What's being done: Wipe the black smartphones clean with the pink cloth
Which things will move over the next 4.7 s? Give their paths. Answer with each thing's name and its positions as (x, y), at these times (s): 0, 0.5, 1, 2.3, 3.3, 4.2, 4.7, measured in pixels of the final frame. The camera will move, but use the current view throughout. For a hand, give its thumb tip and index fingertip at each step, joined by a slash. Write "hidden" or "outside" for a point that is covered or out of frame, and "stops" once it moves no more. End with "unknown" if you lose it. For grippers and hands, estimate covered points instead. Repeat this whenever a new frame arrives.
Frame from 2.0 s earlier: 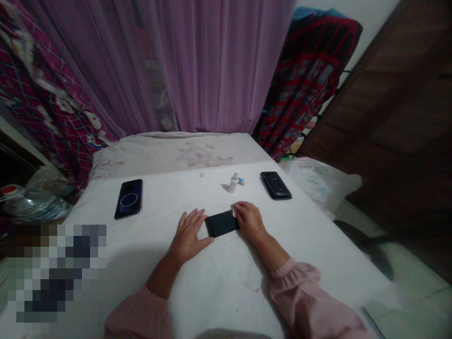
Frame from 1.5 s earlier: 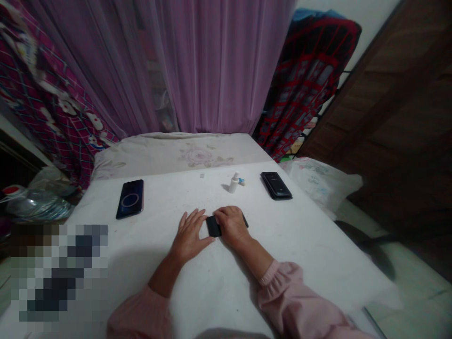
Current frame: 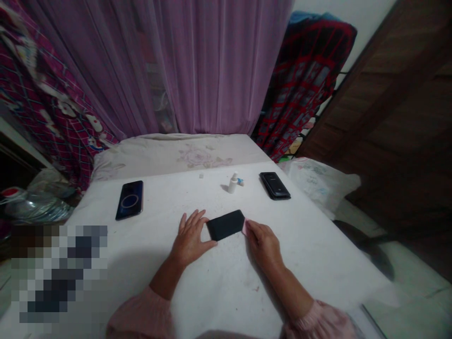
black smartphone: (226, 225) (220, 229) (212, 226) (218, 224) (211, 225) (225, 224) (222, 230)
small pink cloth: (245, 227) (224, 211) (234, 229) (235, 212) hidden (246, 224) (232, 215)
left hand: (214, 241)/(210, 224) (223, 250)/(213, 218) (206, 245)/(213, 219) (205, 234)/(200, 217) (212, 232)/(208, 215) (215, 235)/(206, 218) (211, 242)/(207, 220)
right hand: (248, 228)/(243, 221) (227, 212)/(221, 207) (238, 223)/(233, 221) (239, 207)/(234, 206) (211, 215)/(210, 213) (248, 224)/(246, 226) (234, 218)/(230, 214)

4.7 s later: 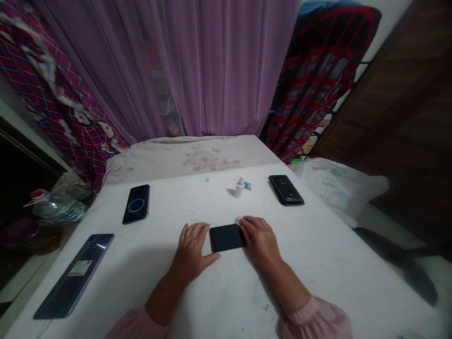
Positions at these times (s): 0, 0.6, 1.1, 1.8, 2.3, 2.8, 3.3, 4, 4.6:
small pink cloth: (239, 221) (213, 227) (235, 242) (229, 228) (228, 222) (230, 223) (243, 220) (246, 227) (245, 215)
right hand: (241, 224)/(236, 220) (215, 234)/(209, 228) (241, 245)/(233, 245) (231, 231)/(226, 230) (232, 226)/(225, 224) (235, 226)/(228, 224) (250, 223)/(242, 217) (250, 228)/(244, 224) (251, 216)/(245, 212)

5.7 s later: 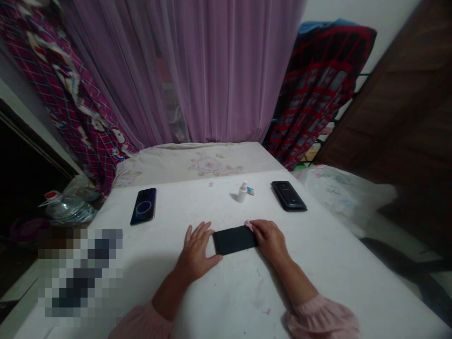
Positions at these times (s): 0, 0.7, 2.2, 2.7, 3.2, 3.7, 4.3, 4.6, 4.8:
small pink cloth: (249, 225) (251, 235) (235, 246) (242, 219) (218, 226) (249, 223) (255, 240) (254, 237) (245, 222)
right hand: (253, 225)/(248, 223) (255, 236)/(249, 232) (241, 251)/(233, 249) (245, 219)/(240, 218) (224, 228)/(219, 227) (254, 225)/(247, 224) (261, 248)/(252, 244) (259, 239)/(252, 236) (250, 225)/(245, 223)

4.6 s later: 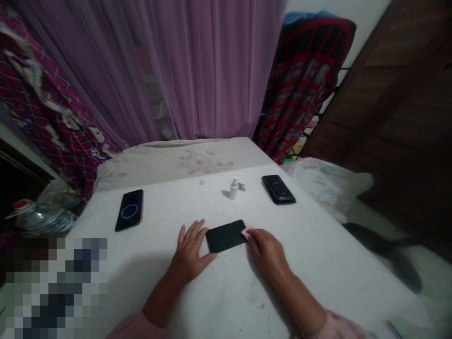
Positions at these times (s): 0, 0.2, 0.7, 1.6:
small pink cloth: (246, 233) (237, 218) (214, 227) (241, 219)
right hand: (251, 233)/(245, 231) (242, 220)/(237, 219) (218, 228)/(214, 228) (245, 225)/(240, 220)

